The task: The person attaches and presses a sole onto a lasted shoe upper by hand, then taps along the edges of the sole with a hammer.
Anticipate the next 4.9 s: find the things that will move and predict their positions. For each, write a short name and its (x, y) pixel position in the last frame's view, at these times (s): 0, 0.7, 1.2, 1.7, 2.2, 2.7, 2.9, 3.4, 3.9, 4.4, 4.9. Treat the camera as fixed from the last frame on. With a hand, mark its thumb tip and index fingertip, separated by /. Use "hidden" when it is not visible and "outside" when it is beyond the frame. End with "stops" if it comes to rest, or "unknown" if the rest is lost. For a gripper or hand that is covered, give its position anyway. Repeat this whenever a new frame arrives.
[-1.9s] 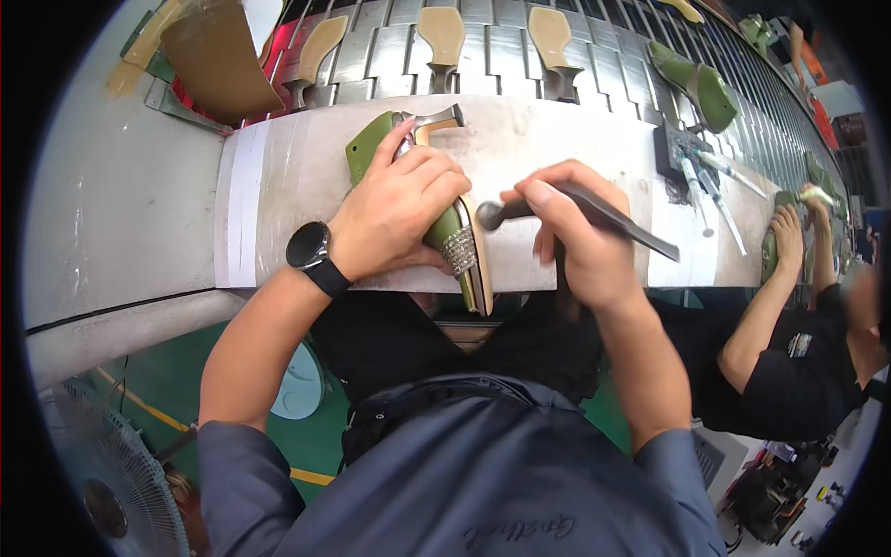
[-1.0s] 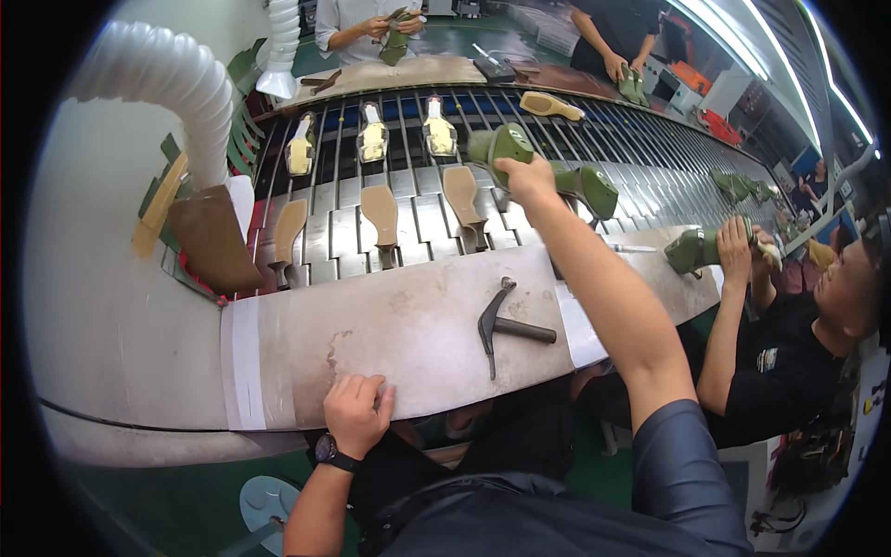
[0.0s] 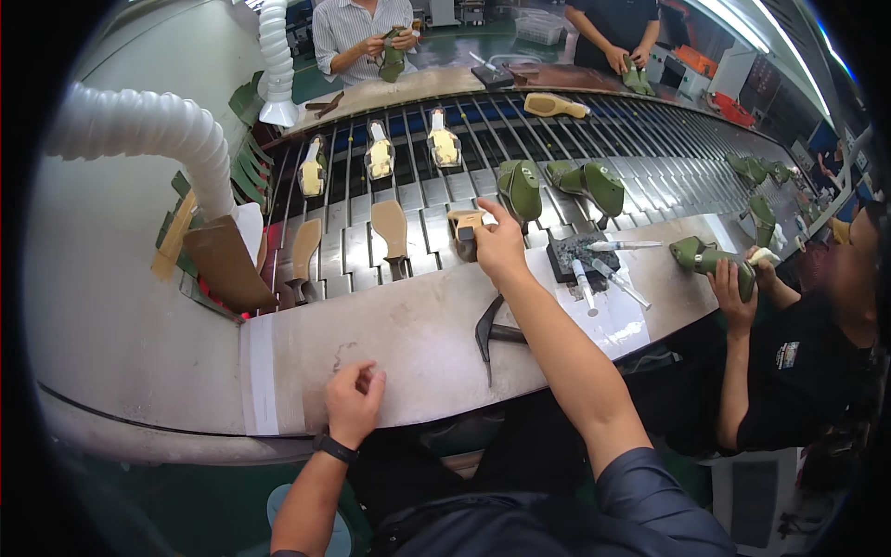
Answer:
tan sole with heel: (466, 230) (453, 252) (436, 283) (417, 307) (414, 316) stops
sandal upper on green last: (443, 141) (440, 130) (362, 218) (303, 373) (283, 401) (325, 426) (328, 430) (368, 463) (351, 466) (353, 477) (354, 485)
left hand: (381, 371)/(374, 362) (465, 152)/(419, 134) (368, 266)/(324, 220) (313, 426)/(271, 393) (278, 426)/(273, 419) (250, 418)/(288, 388) (288, 407)/(322, 388) (318, 427)/(379, 418) (299, 436)/(363, 423) (318, 447)/(317, 398) (334, 473)/(340, 425)
right hand: (481, 222)/(482, 203) (433, 311)/(445, 268) (427, 324)/(432, 313) (415, 317)/(420, 334) (396, 399)/(388, 381) (411, 478)/(393, 421) (426, 513)/(387, 452) (402, 419)/(402, 412) (392, 457)/(381, 431) (392, 542)/(392, 486) (400, 501)/(382, 444)

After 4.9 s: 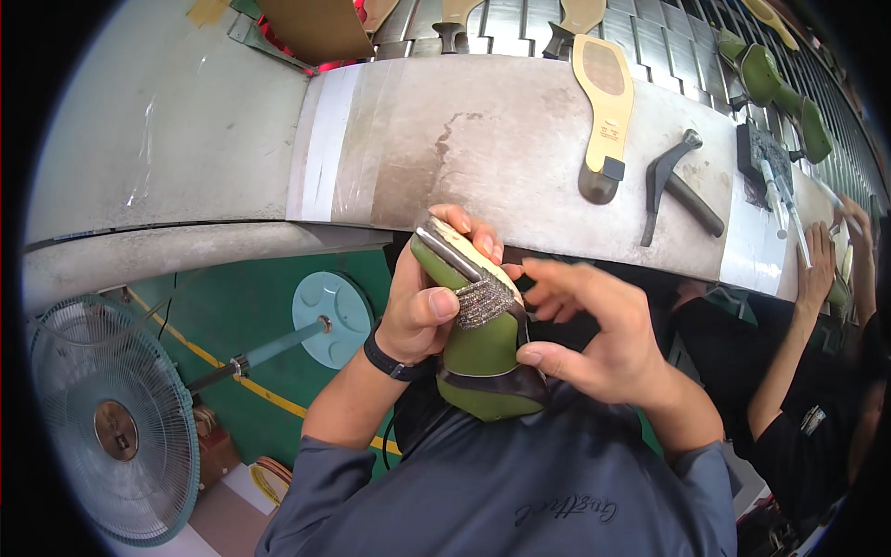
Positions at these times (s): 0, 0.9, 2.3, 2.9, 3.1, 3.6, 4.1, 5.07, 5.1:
tan sole with heel: (606, 116) (606, 116) (606, 116) (606, 116) (606, 116) (606, 116) (606, 116) (582, 110) (586, 118)
sandal upper on green last: (480, 323) (457, 106) (460, 107) (494, 84) (480, 82) (424, 111) (408, 111) stops
left hand: (453, 295)/(469, 216) (399, 137)/(408, 4) (384, 91)/(410, 22) (483, 119)/(418, 51) (468, 118)/(403, 57) (341, 79)/(316, 36) (367, 64)/(363, 31) (330, 32)/(367, 2) (337, 28)/outside
right hand: (521, 353)/(529, 263) (486, 192)/(528, 64) (545, 38)/(502, 45) (554, 27)/(517, 50) (541, 30)/(505, 52) (446, 105)/(465, 54) (452, 54)/(459, 65) (569, 178)/(586, 163) (576, 190)/(590, 179)

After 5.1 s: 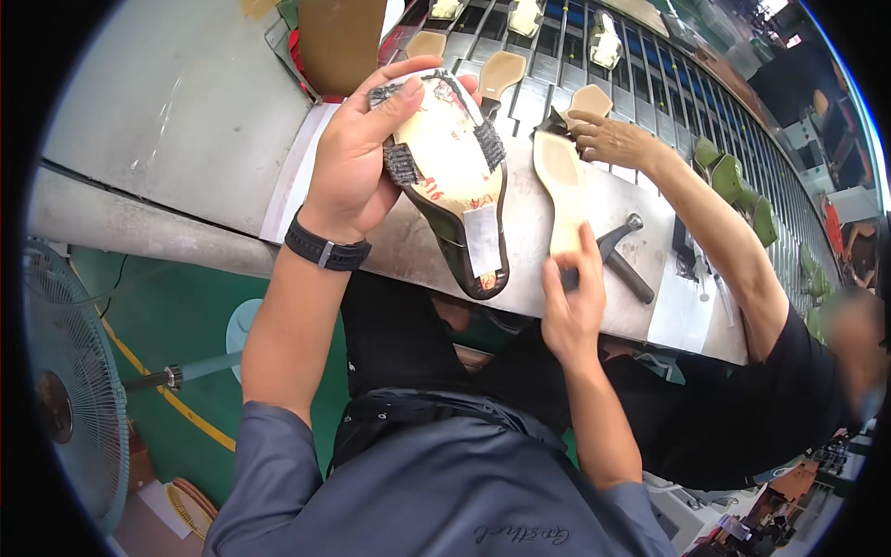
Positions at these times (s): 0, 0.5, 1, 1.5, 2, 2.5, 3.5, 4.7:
tan sole with heel: (564, 202) (591, 327) (565, 271) (563, 267) (559, 276) (557, 277) (512, 274) (506, 251)
sandal upper on green last: (448, 174) (485, 183) (558, 168) (553, 195) (548, 208) (544, 206) (524, 182) (496, 187)
left hand: (411, 76)/(439, 57) (462, 83)/(489, 56) (504, 172)/(584, 151) (560, 281)/(582, 178) (558, 269)/(582, 193) (557, 263)/(581, 195) (528, 174)/(539, 106) (518, 260)/(530, 171)
right hand: (547, 263)/(560, 255) (576, 339)/(556, 321) (577, 288)/(535, 297) (564, 306)/(525, 315) (557, 315)/(521, 324) (555, 316)/(521, 322) (525, 349)/(517, 316) (529, 298)/(510, 337)

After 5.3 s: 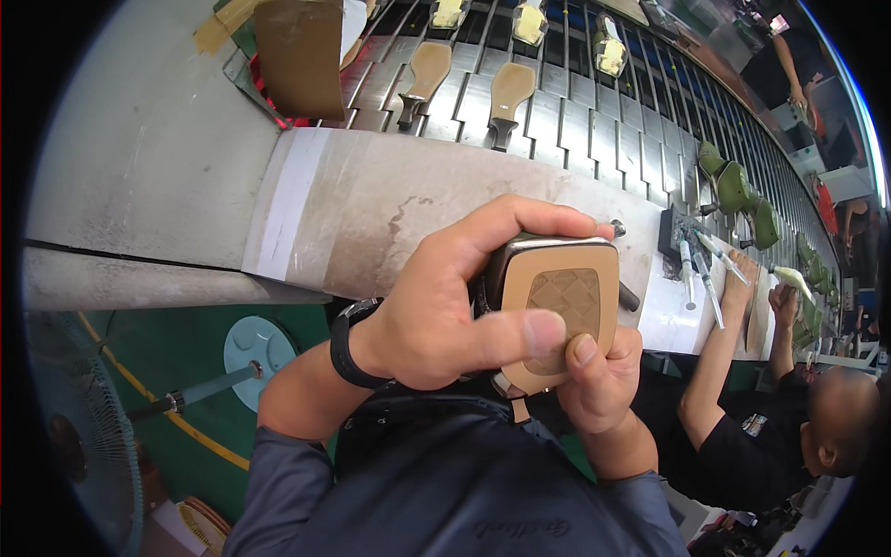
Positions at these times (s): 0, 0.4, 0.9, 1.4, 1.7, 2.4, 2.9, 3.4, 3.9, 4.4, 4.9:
tan sole with heel: (555, 317) (555, 321) (573, 271) (566, 251) (500, 313) (385, 318) (343, 290) (337, 270) (345, 258) (486, 239) (403, 294)
sandal upper on green last: (504, 267) (496, 316) (511, 256) (492, 257) (495, 253) (416, 269) (408, 252) (391, 246) (398, 234) (424, 267) (379, 287)
left hand: (550, 317)/(580, 221) (532, 222)/(585, 230) (541, 154)/(581, 153) (530, 191)/(572, 142) (459, 267)/(511, 214) (377, 229)/(337, 222) (370, 241)/(321, 195) (300, 155)/(292, 168) (302, 144)/(297, 159) (341, 84)/(423, 110) (321, 162)/(401, 187)
right hand: (579, 333)/(532, 331) (575, 334)/(528, 334) (607, 255)/(551, 244) (592, 243)/(547, 240) (547, 319)/(495, 332) (403, 352)/(420, 353) (386, 313)/(413, 335) (378, 310)/(405, 315) (385, 279)/(418, 307) (508, 210)/(519, 165) (487, 319)/(507, 261)

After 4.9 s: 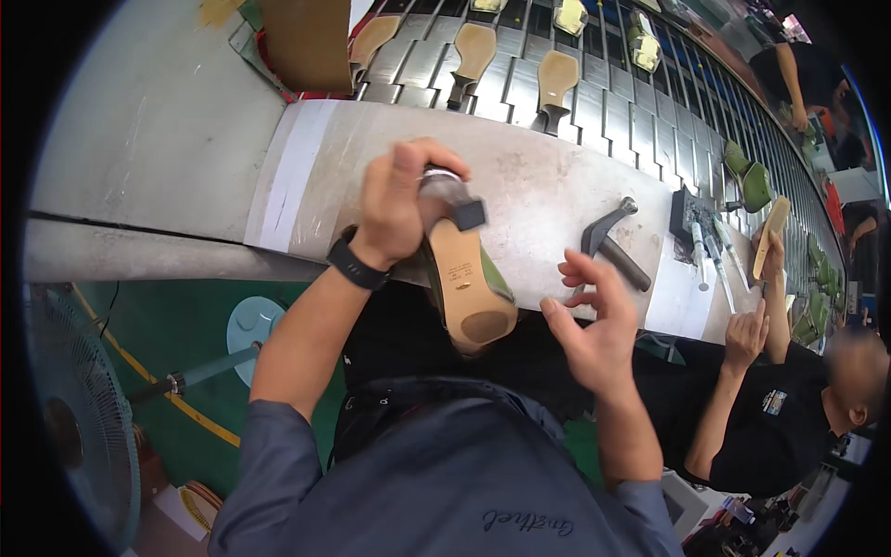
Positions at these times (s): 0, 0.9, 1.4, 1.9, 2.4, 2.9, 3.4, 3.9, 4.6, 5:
tan sole with heel: (469, 278) (446, 283) (460, 255) (505, 241) (511, 239) (514, 244) (513, 244) (515, 241) (494, 243) (488, 249)
sandal upper on green last: (443, 272) (425, 253) (434, 248) (473, 239) (480, 241) (483, 242) (481, 239) (482, 238) (491, 203) (495, 205)
left hand: (386, 137)/(460, 166) (383, 165)/(469, 186) (443, 116)/(484, 143) (508, 116)/(510, 128) (515, 116)/(511, 129) (518, 117)/(510, 129) (518, 114)/(510, 127) (522, 118)/(511, 132) (465, 278)/(450, 213) (477, 296)/(469, 214)
right hand: (544, 302)/(564, 246) (451, 237)/(448, 212) (472, 187)/(461, 159) (494, 166)/(511, 178) (487, 172)/(498, 171) (486, 180)/(506, 168) (485, 192)/(514, 188) (492, 212)/(516, 200) (517, 237)/(525, 165) (513, 237)/(518, 182)

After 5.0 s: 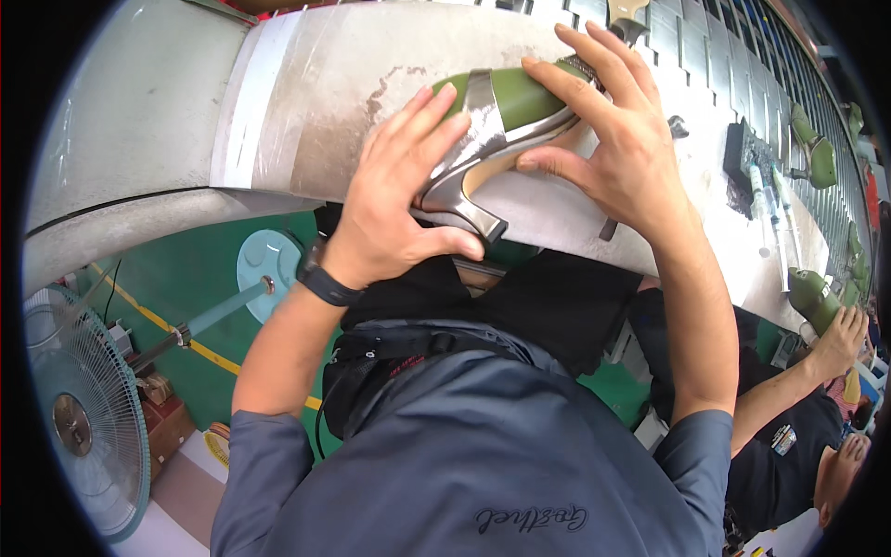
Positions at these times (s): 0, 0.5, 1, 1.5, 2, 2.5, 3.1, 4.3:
dark cobbler's hammer: (610, 228) (610, 228) (610, 228) (610, 228) (610, 228) (610, 228) (610, 228) (653, 204)
tan sole with heel: (494, 167) (498, 170) (502, 165) (505, 164) (523, 155) (510, 156) (546, 143) (596, 122)
sandal upper on green last: (504, 106) (502, 111) (506, 112) (512, 107) (530, 104) (525, 100) (538, 96) (567, 118)
left hand: (480, 231)/(467, 118) (466, 160)/(459, 81) (484, 169)/(471, 84) (484, 169)/(473, 89) (484, 167)/(473, 74) (504, 157)/(498, 53) (536, 144)/(533, 51) (562, 158)/(627, 60)
right hand: (532, 152)/(538, 76) (525, 157)/(547, 135) (524, 163)/(548, 143) (523, 157)/(552, 148) (543, 147)/(552, 54) (542, 140)/(551, 58) (574, 113)/(608, 36) (630, 172)/(642, 145)

